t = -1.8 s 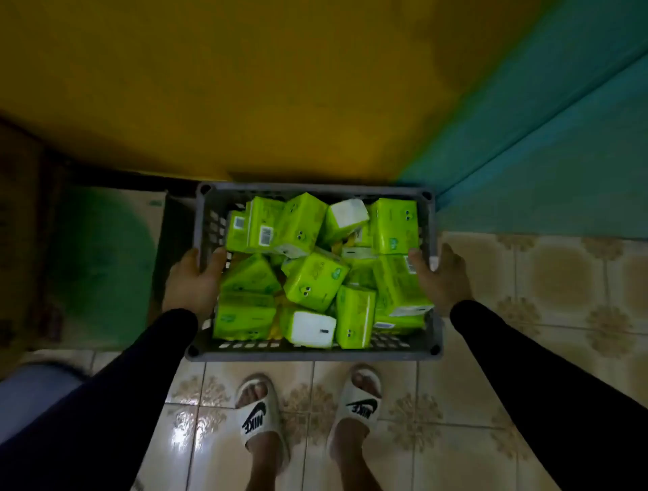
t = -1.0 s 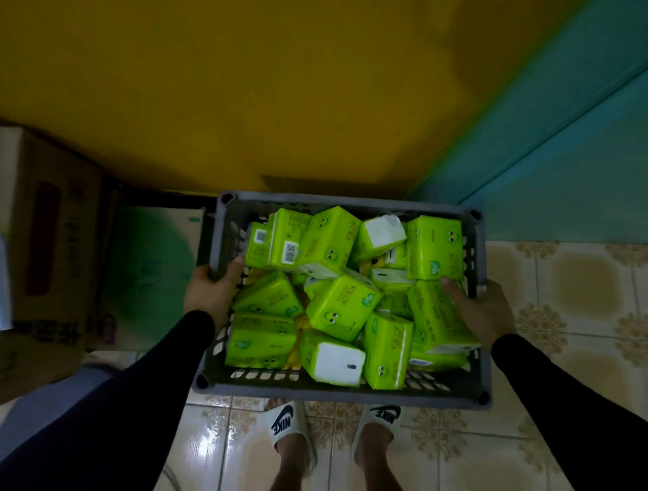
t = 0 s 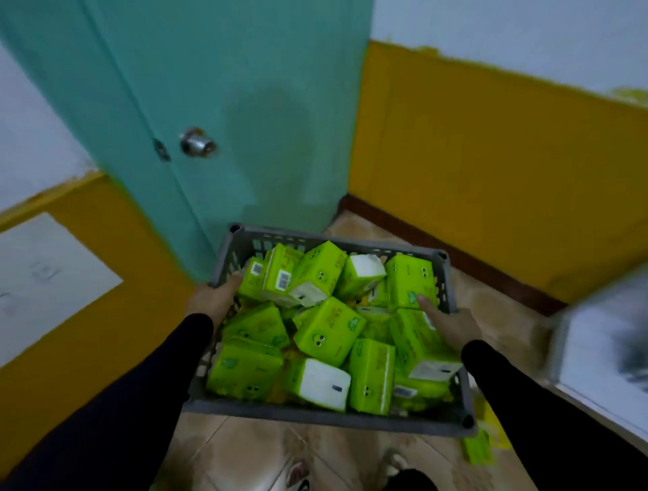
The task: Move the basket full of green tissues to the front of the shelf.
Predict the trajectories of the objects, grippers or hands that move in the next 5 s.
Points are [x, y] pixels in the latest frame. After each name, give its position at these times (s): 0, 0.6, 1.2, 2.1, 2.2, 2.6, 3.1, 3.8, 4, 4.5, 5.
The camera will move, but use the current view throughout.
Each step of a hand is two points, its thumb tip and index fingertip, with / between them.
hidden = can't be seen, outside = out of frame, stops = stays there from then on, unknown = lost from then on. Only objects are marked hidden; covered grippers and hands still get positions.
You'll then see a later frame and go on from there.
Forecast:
gray plastic basket: [334, 329] outside outside hidden hidden hidden outside outside outside outside outside
left hand: [239, 273]/[226, 290] outside/[600, 359] outside outside outside outside outside outside outside outside outside
right hand: [419, 299]/[443, 323] outside unknown

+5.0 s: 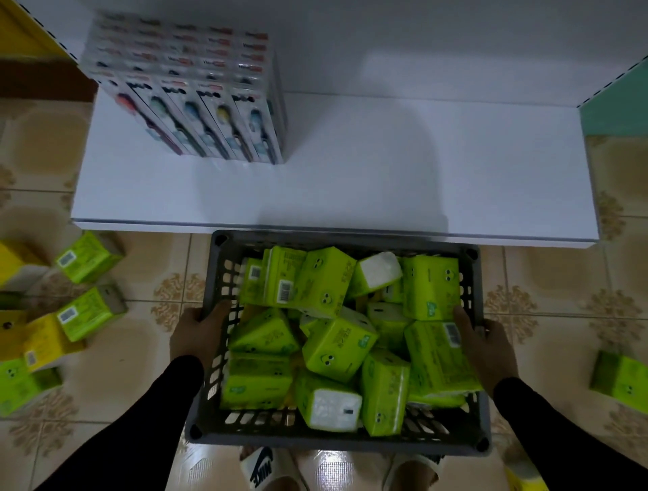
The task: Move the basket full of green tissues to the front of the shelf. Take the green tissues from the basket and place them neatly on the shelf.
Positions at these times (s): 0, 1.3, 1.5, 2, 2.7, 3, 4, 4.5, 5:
green tissue pack: [324, 280] [327, 270] [326, 261] [285, 246] hidden hidden hidden hidden hidden
left hand: [226, 297]/[215, 310] [344, 290]/[304, 279] [323, 282]/[312, 277] [241, 258]/[223, 258] unknown
right hand: [456, 310]/[464, 331] [382, 306]/[385, 299] [325, 263]/[345, 263] [278, 256]/[327, 222] unknown

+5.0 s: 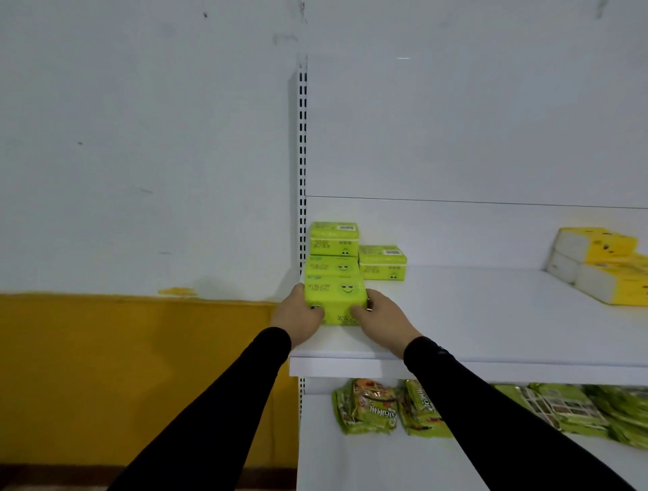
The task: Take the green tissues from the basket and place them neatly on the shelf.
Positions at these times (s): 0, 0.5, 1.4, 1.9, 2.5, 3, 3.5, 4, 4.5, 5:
green tissue pack: outside outside outside outside outside outside outside outside [426, 311] [360, 250]
left hand: [321, 308]/[317, 297] [351, 270]/[338, 247] outside outside outside outside outside outside [380, 291]/[360, 294] [331, 245]/[336, 245]
right hand: [353, 307]/[351, 301] [398, 302]/[403, 287] outside outside outside outside outside outside/[549, 489] [451, 307]/[435, 273] [367, 256]/[360, 253]

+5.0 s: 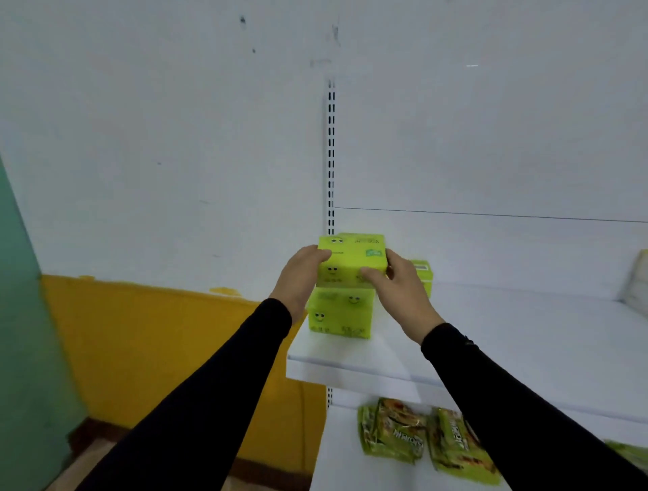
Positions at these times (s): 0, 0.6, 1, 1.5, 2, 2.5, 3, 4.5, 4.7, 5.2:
left hand: [329, 253]/[331, 254] [324, 248]/[335, 252] [326, 247]/[335, 252] [412, 252]/[425, 247] outside outside outside outside outside outside
right hand: [360, 266]/[360, 264] [352, 265]/[354, 258] [355, 261]/[359, 256] [441, 286]/[458, 271] outside outside outside outside outside outside

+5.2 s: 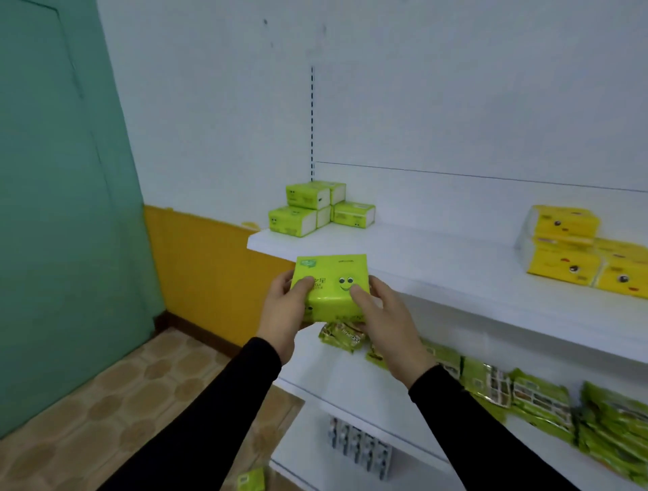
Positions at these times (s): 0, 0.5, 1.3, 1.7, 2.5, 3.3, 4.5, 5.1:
green tissue pack: [331, 288] [258, 229] [287, 197] stops
left hand: [311, 273]/[305, 263] [233, 239]/[243, 214] [267, 196]/[274, 187] [273, 200]/[280, 191] [310, 230]/[324, 222] outside outside [445, 483]/[448, 482]
right hand: [350, 283]/[346, 280] [251, 231]/[260, 224] [279, 195]/[286, 192] [281, 198]/[289, 191] [317, 243]/[345, 247] outside outside outside

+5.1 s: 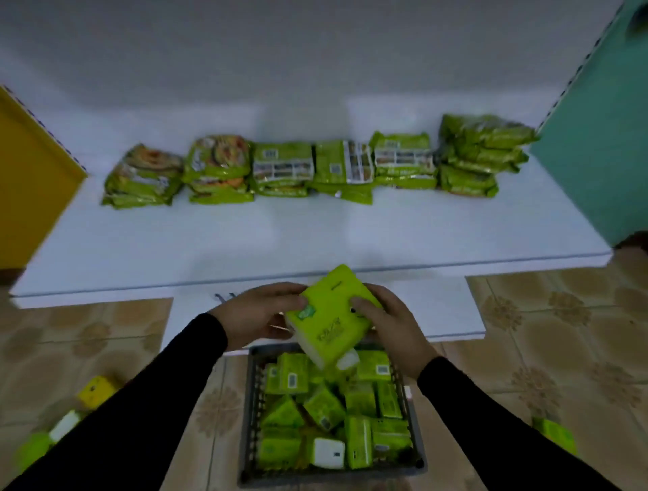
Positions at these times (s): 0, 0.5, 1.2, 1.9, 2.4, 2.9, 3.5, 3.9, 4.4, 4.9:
green tissue pack: [332, 315] outside outside outside outside stops
green tissue pack: [326, 452] [326, 452] [326, 452] [326, 452] [326, 452] [326, 452] [326, 452] [324, 447] [290, 358] hidden

